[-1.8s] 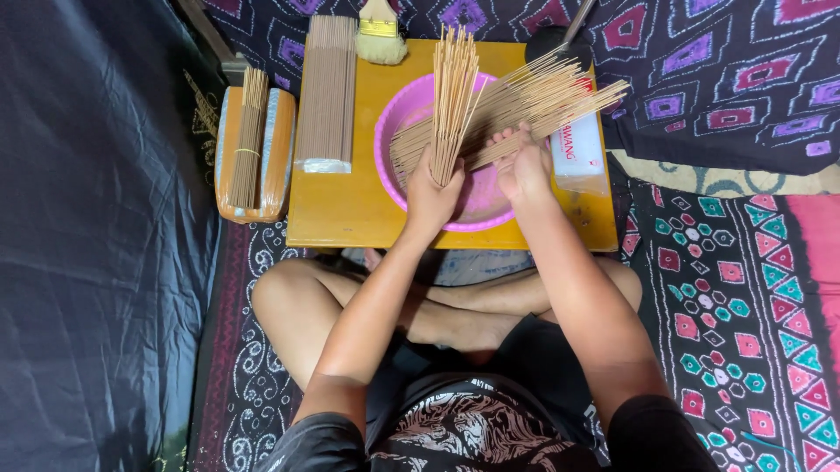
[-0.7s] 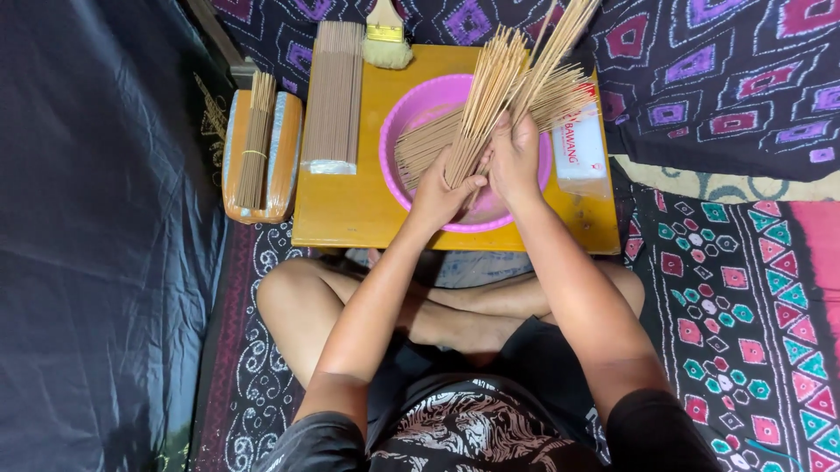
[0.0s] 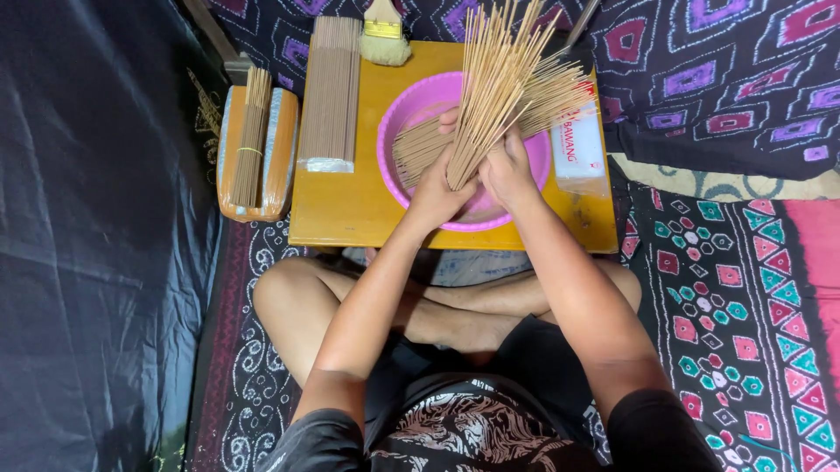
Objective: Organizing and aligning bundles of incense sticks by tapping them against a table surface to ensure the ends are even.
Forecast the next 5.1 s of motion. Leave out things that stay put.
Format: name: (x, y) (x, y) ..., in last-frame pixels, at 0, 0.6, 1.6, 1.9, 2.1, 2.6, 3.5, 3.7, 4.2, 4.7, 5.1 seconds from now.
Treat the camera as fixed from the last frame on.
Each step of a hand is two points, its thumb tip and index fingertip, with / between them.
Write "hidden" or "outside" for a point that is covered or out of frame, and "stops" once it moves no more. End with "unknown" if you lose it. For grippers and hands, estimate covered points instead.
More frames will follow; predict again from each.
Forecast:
large bundle of incense sticks: (488, 102) (510, 117) (509, 116) (520, 122) (522, 107) (523, 106) (467, 102) (438, 99) (449, 104) (450, 106) (408, 123)
small handful of incense sticks: hidden hidden hidden hidden hidden hidden hidden hidden hidden (542, 128) (603, 110)
left hand: (481, 185)/(471, 156) (503, 193)/(481, 171) (504, 191)/(484, 166) (496, 207)/(497, 188) (516, 188)/(495, 155) (514, 182)/(481, 141) (475, 167)/(461, 139) (465, 158)/(446, 141) (470, 155)/(452, 144) (471, 157)/(452, 145) (447, 165)/(431, 154)
right hand: (499, 124)/(481, 94) (461, 160)/(477, 125) (461, 155)/(473, 126) (465, 172)/(474, 143) (470, 137)/(488, 119) (469, 140)/(489, 110) (530, 134)/(541, 92) (527, 153)/(536, 142) (495, 134)/(519, 129) (526, 122)/(525, 118) (597, 100)/(593, 91)

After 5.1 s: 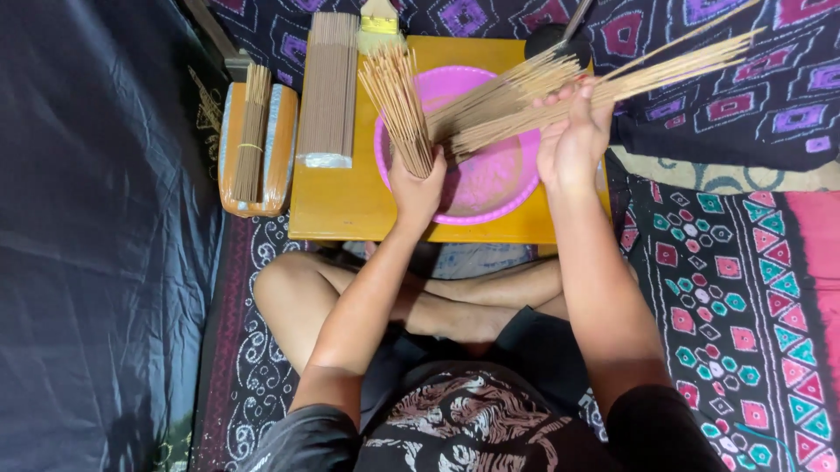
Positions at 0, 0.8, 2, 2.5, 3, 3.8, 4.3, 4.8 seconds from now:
large bundle of incense sticks: (400, 111) (429, 104) (502, 119) (502, 117) (512, 116) (505, 113) (595, 100) (558, 102)
small handful of incense sticks: (597, 96) (542, 102) hidden hidden hidden hidden hidden hidden
left hand: (440, 154)/(424, 142) (456, 155)/(439, 133) (497, 186)/(481, 156) (495, 184)/(466, 131) (505, 193)/(491, 150) (505, 191)/(489, 147) (499, 194)/(495, 162) (454, 172)/(444, 139)
right hand: (591, 85)/(587, 76) (518, 109)/(519, 95) (454, 168)/(468, 129) (456, 155)/(464, 120) (459, 164)/(471, 122) (452, 160)/(468, 118) (535, 116)/(552, 97) (597, 150)/(622, 127)

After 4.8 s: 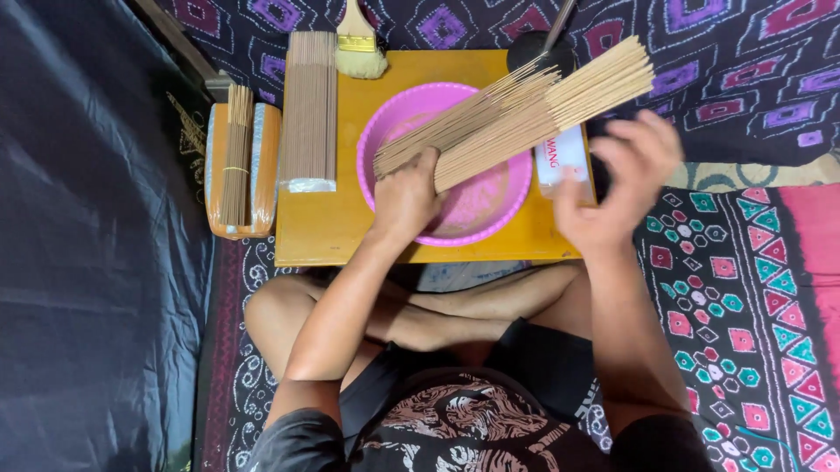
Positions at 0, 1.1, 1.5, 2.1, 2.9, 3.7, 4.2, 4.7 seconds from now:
large bundle of incense sticks: (538, 118) (467, 245) (478, 283) (490, 298) (530, 243) (487, 310) (477, 291) (482, 260)
left hand: (441, 190)/(428, 158) (515, 304)/(509, 225) (511, 290)/(501, 270) (510, 291)/(502, 275) (507, 316)/(508, 220) (460, 273)/(469, 272) (459, 278)/(470, 266) (467, 286)/(475, 268)
right hand: (574, 168)/(595, 146) (464, 276)/(481, 250) (461, 277)/(464, 255) (498, 292)/(504, 279) (473, 269)/(482, 261) (450, 285)/(464, 267) (478, 297)/(496, 246) (530, 302)/(532, 214)

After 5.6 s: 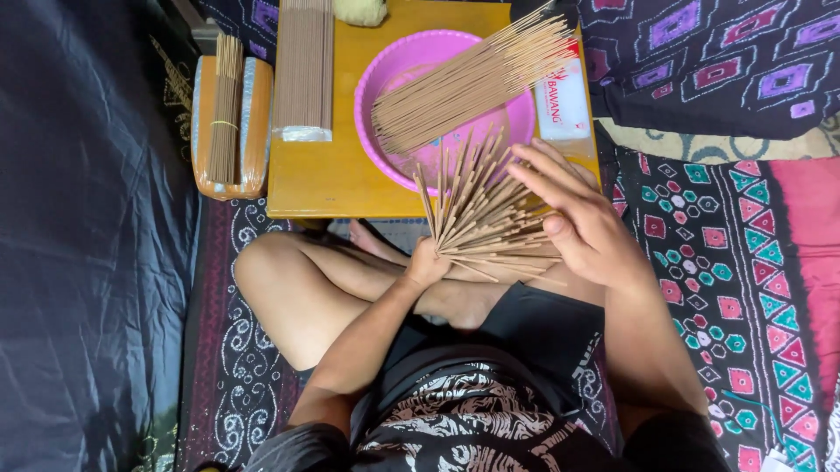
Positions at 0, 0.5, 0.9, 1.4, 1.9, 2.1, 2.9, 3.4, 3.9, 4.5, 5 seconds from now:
large bundle of incense sticks: (483, 216) (500, 229) (487, 217) (486, 213) (477, 209) (457, 196) (474, 195) (480, 200) (480, 212) stops
left hand: (451, 249)/(454, 249) (450, 244)/(448, 247) (441, 234)/(439, 234) (442, 232)/(442, 233) (443, 232)/(440, 235) (439, 228)/(440, 231) (440, 230)/(444, 233) (443, 233)/(444, 236) (447, 233)/(440, 233) stops
right hand: (544, 221)/(505, 166) (559, 259)/(522, 197) (565, 217)/(551, 171) (550, 229)/(536, 177) (548, 253)/(526, 212) (537, 267)/(521, 230) (513, 247)/(518, 193) (519, 237)/(510, 203) (521, 237)/(521, 226) (516, 248)/(513, 229) (529, 250)/(525, 242)

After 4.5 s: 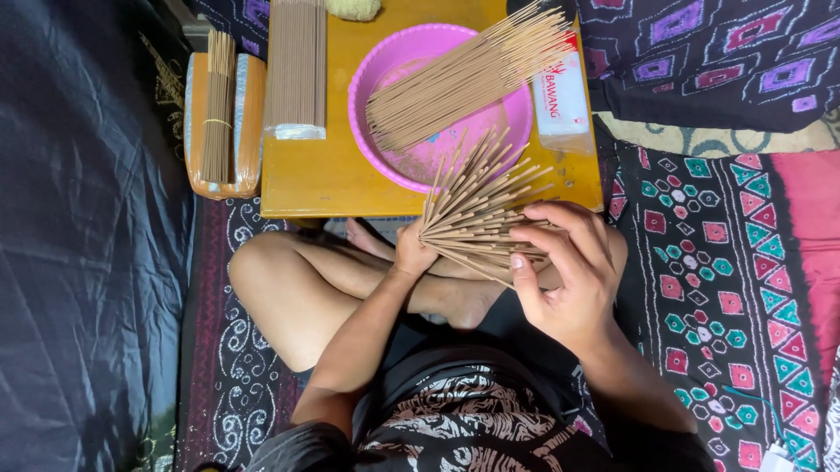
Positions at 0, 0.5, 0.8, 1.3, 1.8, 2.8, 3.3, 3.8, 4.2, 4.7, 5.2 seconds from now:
large bundle of incense sticks: (479, 210) (482, 213) (482, 212) (477, 201) (478, 194) (498, 196) (500, 198) (504, 194) (511, 189) (543, 172) (561, 163)
left hand: (442, 232)/(437, 232) (441, 230)/(438, 231) (442, 231)/(438, 231) (442, 231)/(439, 233) (453, 243)/(455, 244) (474, 265)/(477, 266) (475, 266)/(476, 267) (482, 268)/(478, 270) (492, 274)/(482, 237) (495, 273)/(489, 224) (422, 210)/(438, 203)
right hand: (512, 253)/(508, 234) (525, 254)/(521, 246) (529, 258)/(527, 252) (506, 283)/(510, 215) (566, 286)/(632, 170) (446, 237)/(476, 182) (454, 225)/(474, 196) (471, 212)/(482, 175) (473, 207)/(486, 171) (517, 166)/(530, 151) (575, 133)/(581, 133)

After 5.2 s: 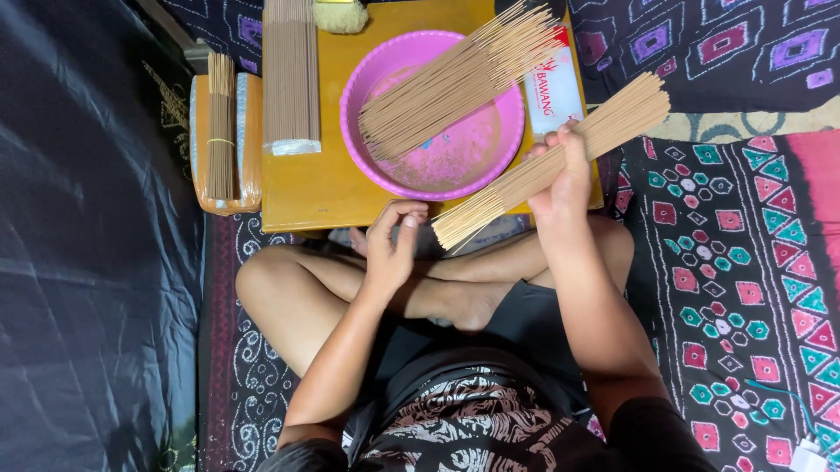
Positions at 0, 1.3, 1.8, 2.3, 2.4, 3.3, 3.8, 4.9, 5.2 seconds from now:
large bundle of incense sticks: (554, 160) (518, 86) (486, 75) (490, 99) (489, 102) (491, 114) (487, 110) (477, 108) (478, 109)
left hand: (412, 216)/(428, 208) (420, 180)/(416, 151) (377, 158)/(380, 135) (376, 137)/(376, 138) (377, 137)/(376, 137) (376, 143)/(386, 142) (381, 132)/(376, 122) (368, 131)/(379, 127) (366, 131)/(377, 127)
right hand: (565, 129)/(573, 129) (489, 103)/(492, 79) (444, 184)/(439, 156) (454, 125)/(425, 91) (463, 122)/(428, 95) (461, 149)/(435, 107) (452, 132)/(438, 102) (441, 139)/(427, 104) (440, 136)/(435, 107)

